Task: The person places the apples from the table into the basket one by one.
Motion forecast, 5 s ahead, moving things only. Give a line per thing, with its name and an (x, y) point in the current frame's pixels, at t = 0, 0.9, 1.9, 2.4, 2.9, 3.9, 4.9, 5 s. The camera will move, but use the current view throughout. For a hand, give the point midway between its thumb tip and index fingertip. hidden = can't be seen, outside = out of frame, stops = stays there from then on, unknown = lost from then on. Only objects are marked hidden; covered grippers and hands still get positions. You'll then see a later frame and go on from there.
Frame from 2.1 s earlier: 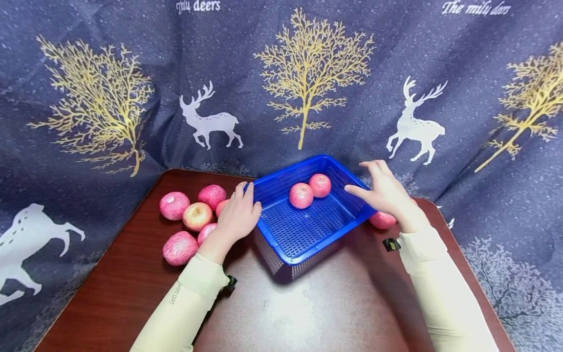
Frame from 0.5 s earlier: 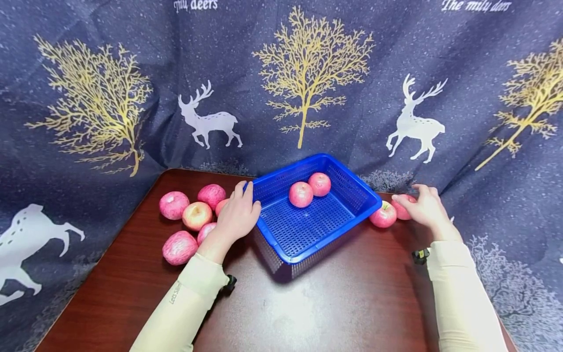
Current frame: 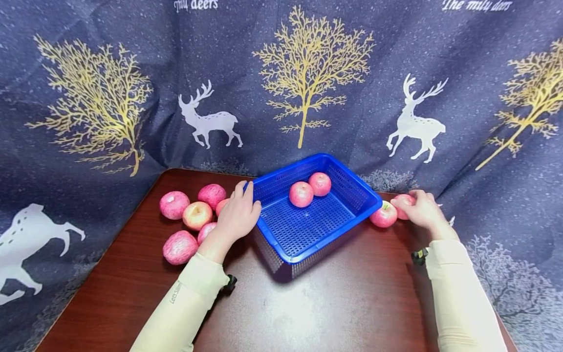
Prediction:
pink-red apple: (403, 206) (402, 206) hidden hidden (402, 204) (407, 189) (390, 172) (388, 171)

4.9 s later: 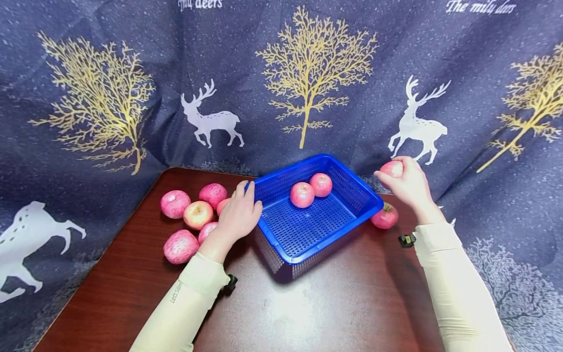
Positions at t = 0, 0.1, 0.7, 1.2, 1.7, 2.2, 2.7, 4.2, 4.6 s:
pink-red apple: (391, 173) (390, 172) (377, 168) (359, 168) (344, 167) (328, 170) (312, 175) (287, 182) (281, 187)
right hand: (387, 166) (385, 165) (371, 162) (351, 164) (335, 166) (320, 168) (302, 175) (277, 185) (273, 189)

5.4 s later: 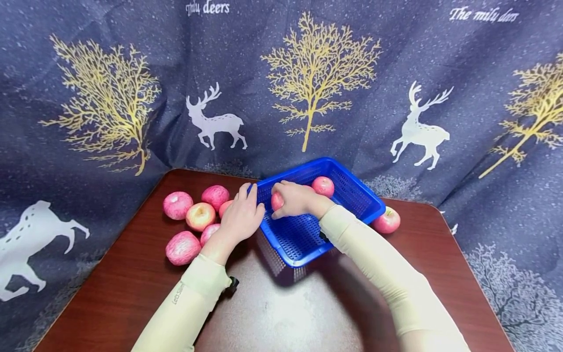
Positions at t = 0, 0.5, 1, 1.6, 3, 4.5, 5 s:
right hand: (272, 206) (271, 209) (272, 211) (273, 213) (271, 208) (314, 179) (333, 180)

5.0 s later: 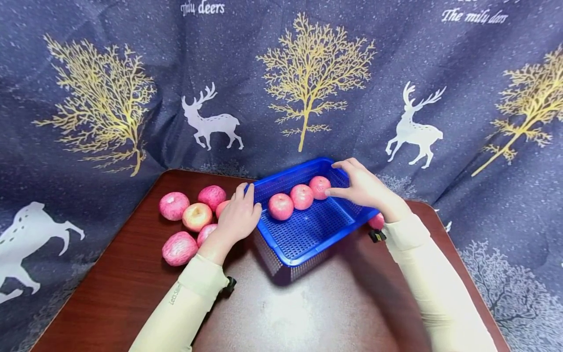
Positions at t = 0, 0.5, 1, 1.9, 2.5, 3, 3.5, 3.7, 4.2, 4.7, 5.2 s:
red apple with a yellow-green top: (377, 222) (377, 222) (377, 222) (377, 222) (377, 222) (381, 214) (380, 215) (379, 215) (381, 214) (383, 213) (390, 212)
right hand: (329, 179) (344, 181) (363, 185) (384, 202) (378, 210) (372, 213) (368, 214) (369, 214) (372, 214) (374, 214) (383, 212)

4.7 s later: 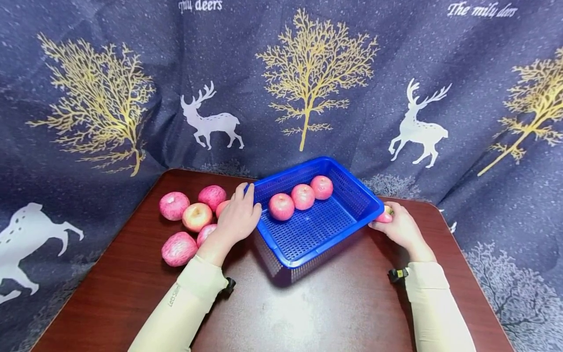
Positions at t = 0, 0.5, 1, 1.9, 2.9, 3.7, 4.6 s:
red apple with a yellow-green top: (385, 214) (393, 213) (402, 208) (407, 194) (370, 183) (343, 190) (337, 201)
right hand: (377, 214) (386, 212) (398, 205) (404, 186) (363, 179) (337, 190) (331, 205)

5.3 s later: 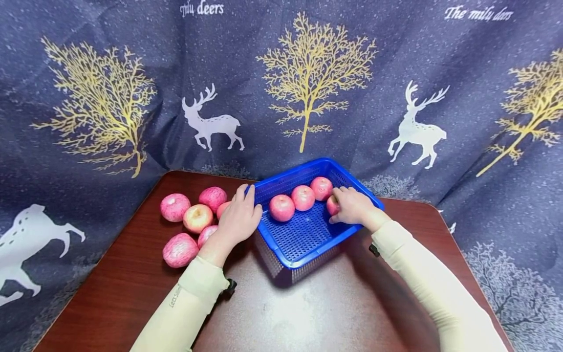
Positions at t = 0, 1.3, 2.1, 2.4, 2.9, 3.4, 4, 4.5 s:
right hand: (331, 210) (331, 210) (341, 186) (356, 180) (371, 185) (371, 193) (367, 197) (369, 201)

